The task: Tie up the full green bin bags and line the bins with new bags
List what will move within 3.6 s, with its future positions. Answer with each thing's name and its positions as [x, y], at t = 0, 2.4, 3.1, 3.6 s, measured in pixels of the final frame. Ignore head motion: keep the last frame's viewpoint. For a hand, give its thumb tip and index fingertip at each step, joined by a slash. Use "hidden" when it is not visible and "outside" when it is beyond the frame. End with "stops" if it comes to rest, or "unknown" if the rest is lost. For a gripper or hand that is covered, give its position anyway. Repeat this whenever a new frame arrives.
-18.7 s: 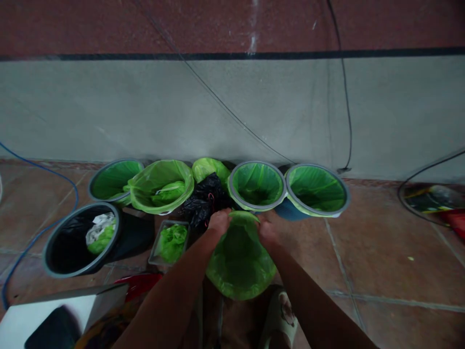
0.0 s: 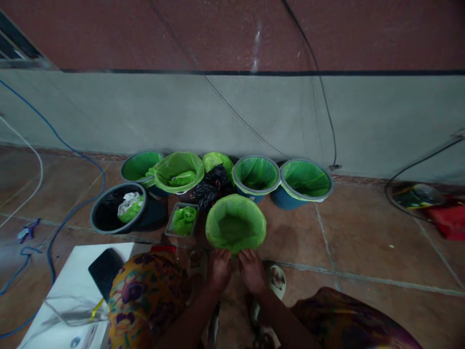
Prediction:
green bin bag lining a small round bin: [236, 225] [245, 225] stops
left hand: [226, 262]/[234, 258] [224, 243]/[227, 245] [240, 261]/[243, 259] [233, 254]/[236, 256]
right hand: [243, 261]/[236, 261] [238, 252]/[233, 248] [260, 260]/[252, 256] [257, 258]/[252, 258]

